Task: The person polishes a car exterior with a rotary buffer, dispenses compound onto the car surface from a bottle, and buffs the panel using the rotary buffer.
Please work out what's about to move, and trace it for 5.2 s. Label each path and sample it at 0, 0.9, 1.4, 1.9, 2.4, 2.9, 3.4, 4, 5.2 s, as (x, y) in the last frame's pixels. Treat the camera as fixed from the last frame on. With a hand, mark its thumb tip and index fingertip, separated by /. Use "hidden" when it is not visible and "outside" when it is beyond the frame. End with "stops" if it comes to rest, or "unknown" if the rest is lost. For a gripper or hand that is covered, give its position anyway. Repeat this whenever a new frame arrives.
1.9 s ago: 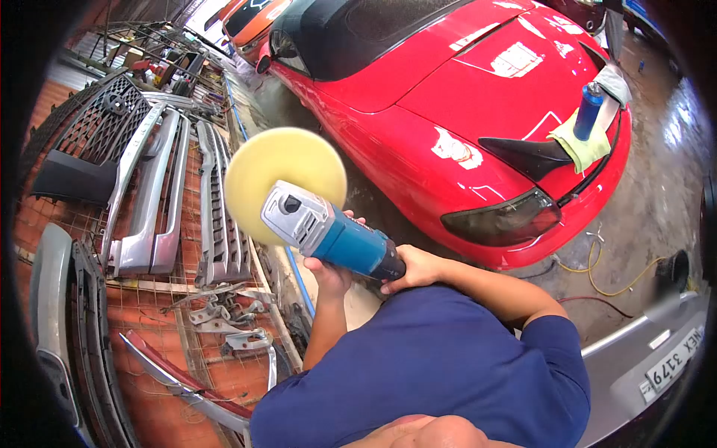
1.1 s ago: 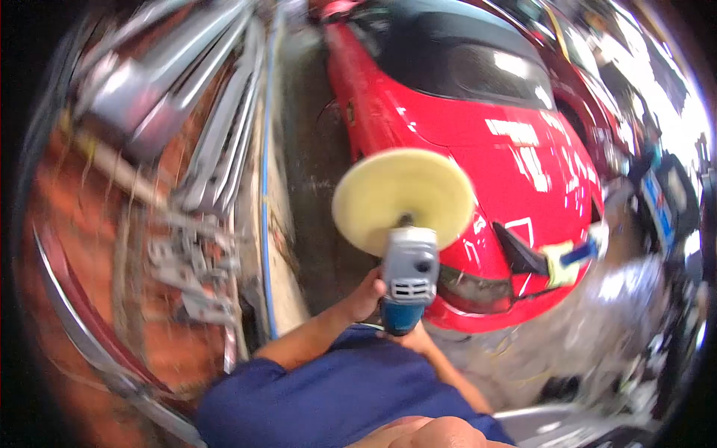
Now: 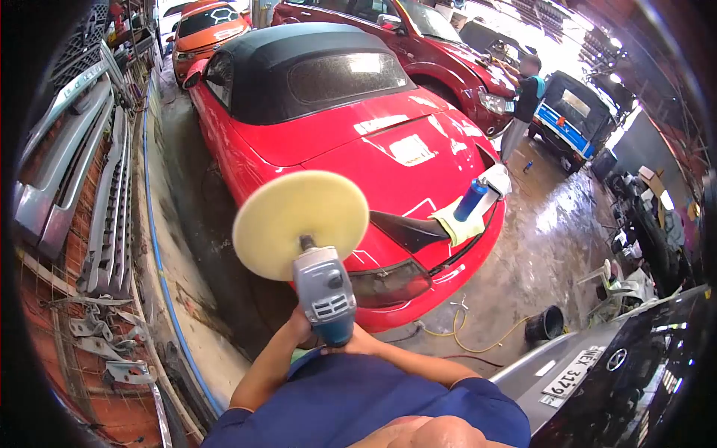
teal rotary buffer with yellow wool pad: (320, 274) (262, 291) (302, 286) (301, 285) (279, 284) (287, 279) (272, 278) (253, 281) (298, 287)
left hand: (315, 290)/(340, 296) (275, 313)/(306, 313) (306, 310)/(332, 307) (293, 303)/(322, 303) (273, 302)/(297, 302) (273, 296)/(300, 295) (267, 301)/(298, 305) (260, 311)/(297, 314) (314, 306)/(346, 310)
right hand: (323, 354)/(317, 323) (305, 367)/(296, 345) (333, 368)/(320, 346) (314, 368)/(306, 346) (287, 363)/(279, 336) (291, 360)/(286, 331) (295, 367)/(285, 340) (297, 363)/(291, 346) (340, 363)/(333, 346)

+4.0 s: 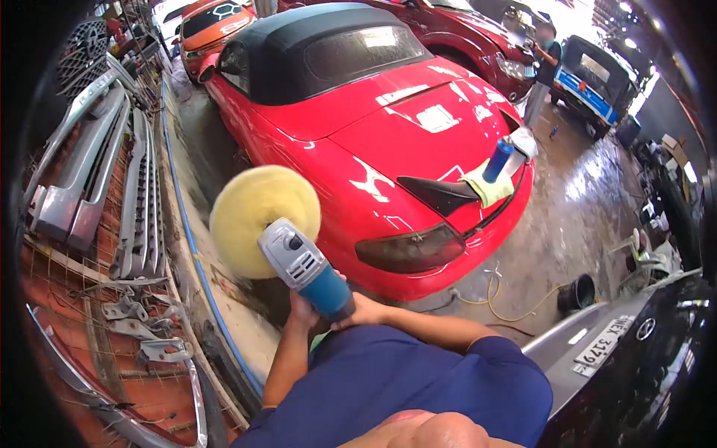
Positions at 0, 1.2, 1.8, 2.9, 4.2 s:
teal rotary buffer with yellow wool pad: (289, 249) (335, 250) (298, 239) (325, 246) (283, 244)
left hand: (297, 276)/(334, 277) (351, 268)/(382, 271) (301, 260)/(336, 267) (341, 263)/(373, 263) (330, 262)/(347, 281)
right hand: (335, 328)/(329, 312) (378, 326)/(370, 310) (328, 323)/(326, 310) (372, 320)/(364, 306) (326, 320)/(334, 290)

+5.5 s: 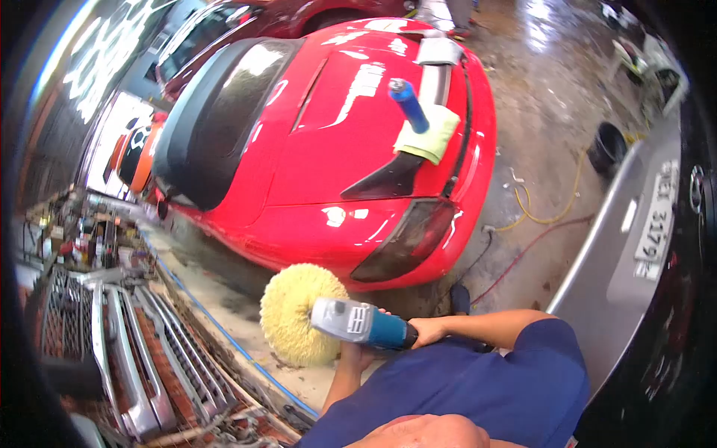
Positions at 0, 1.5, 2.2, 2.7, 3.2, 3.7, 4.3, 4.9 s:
teal rotary buffer with yellow wool pad: (336, 319) (512, 244) (543, 268) (437, 238) (281, 352) (274, 362) (258, 331) (244, 297)
blue compound bottle: (409, 106) (409, 106) (409, 106) (409, 106) (409, 106) (409, 106) (477, 126) (316, 251)
left hand: (354, 314)/(377, 307) (199, 360)/(186, 355) (216, 372)/(201, 366) (357, 340)/(348, 325) (307, 362)/(292, 349) (293, 371)/(281, 358) (274, 333)/(265, 330) (247, 291)/(254, 291)
right hand: (409, 353)/(403, 345) (484, 266)/(496, 268) (520, 269)/(529, 275) (436, 291)/(441, 267) (317, 369)/(298, 339) (415, 139)/(454, 121) (462, 132)/(482, 118) (326, 252)/(342, 243)

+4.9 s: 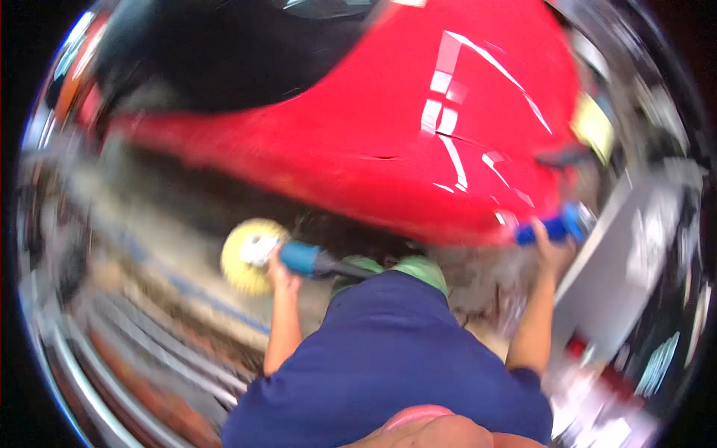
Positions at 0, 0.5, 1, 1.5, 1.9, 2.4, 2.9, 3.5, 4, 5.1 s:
teal rotary buffer with yellow wool pad: (269, 253) (237, 239) (244, 231) (238, 225) (248, 237) (298, 263) (359, 258) (540, 267) (536, 274) (529, 272)
blue compound bottle: (553, 227) (476, 262) (464, 288) (482, 335) (496, 347) (494, 312) (493, 312) (497, 340) (529, 299) (523, 287)
yellow extension cord with socket: (583, 210) (583, 210) (583, 210) (583, 210) (583, 210) (583, 210) (583, 210) (583, 210) (583, 210) (556, 260)
left hand: (277, 245)/(283, 241) (242, 221)/(247, 219) (241, 220)/(251, 215) (238, 210)/(241, 208) (252, 227)/(247, 224) (313, 260)/(301, 252) (381, 285)/(361, 251) (524, 303)/(533, 259) (530, 306)/(530, 280) (529, 299)/(524, 277)
right hand: (536, 220)/(555, 214) (452, 267)/(476, 250) (440, 278)/(468, 272) (466, 311)/(491, 315) (487, 326)/(501, 334) (480, 303)/(496, 306) (468, 314)/(487, 299) (497, 365)/(514, 335) (572, 291)/(570, 285) (508, 296)/(511, 287)

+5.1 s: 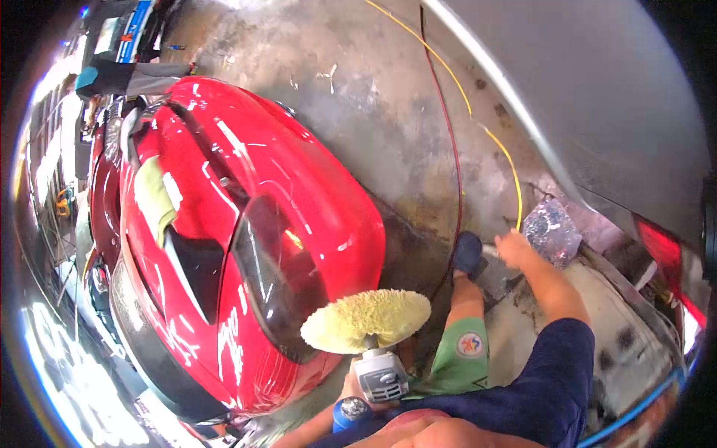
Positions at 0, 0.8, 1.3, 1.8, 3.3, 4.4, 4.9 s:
teal rotary buffer with yellow wool pad: (375, 358) outside outside outside outside outside outside
blue compound bottle: (352, 414) outside outside outside outside outside outside
yellow extension cord with socket: (487, 132) (411, 397) (405, 406) (391, 422) (424, 389) (428, 381) hidden
left hand: (398, 399)/(384, 362) outside outside outside outside outside outside
right hand: (507, 259)/(499, 243) (473, 427)/(470, 419) (433, 407)/(432, 399) (429, 429)/(437, 424) (475, 403)/(504, 398) (513, 434)/(526, 422) unknown

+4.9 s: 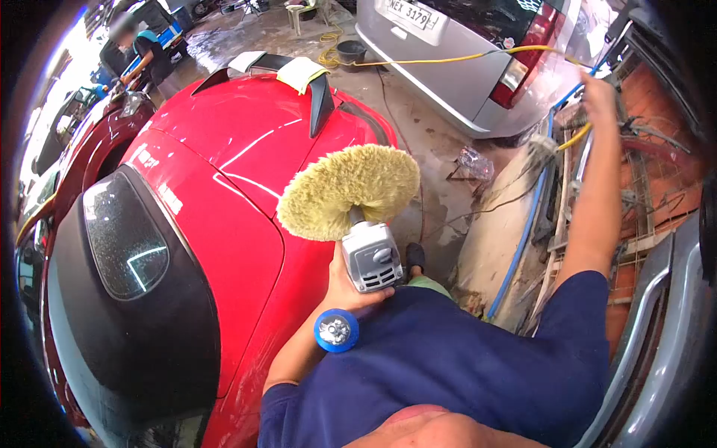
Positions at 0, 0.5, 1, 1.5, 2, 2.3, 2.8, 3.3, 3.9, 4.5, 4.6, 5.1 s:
teal rotary buffer with yellow wool pad: (365, 239) (363, 244) (364, 241) (372, 238) (376, 235) (371, 230) (371, 231) (370, 233) (372, 236) (377, 236) stops
blue compound bottle: (336, 330) (336, 331) (328, 328) (311, 317) (290, 300) (282, 295) (286, 290) (299, 305) (308, 314) (311, 315) (309, 315) (313, 319)
yellow extension cord with socket: (482, 55) (514, 33) (481, 151) (469, 196) (514, 196) (511, 222) (506, 203) (515, 202) (527, 193) (519, 198) (517, 199) (529, 182)
left hand: (391, 292)/(362, 232) (389, 291)/(358, 241) (387, 298)/(367, 242) (380, 298)/(376, 251) (363, 300)/(377, 247) (358, 293)/(369, 241) (359, 292)/(372, 240) (371, 294)/(371, 243) (378, 297)/(374, 245) (382, 297)/(380, 247) (381, 299)/(381, 248) (387, 302)/(383, 246)

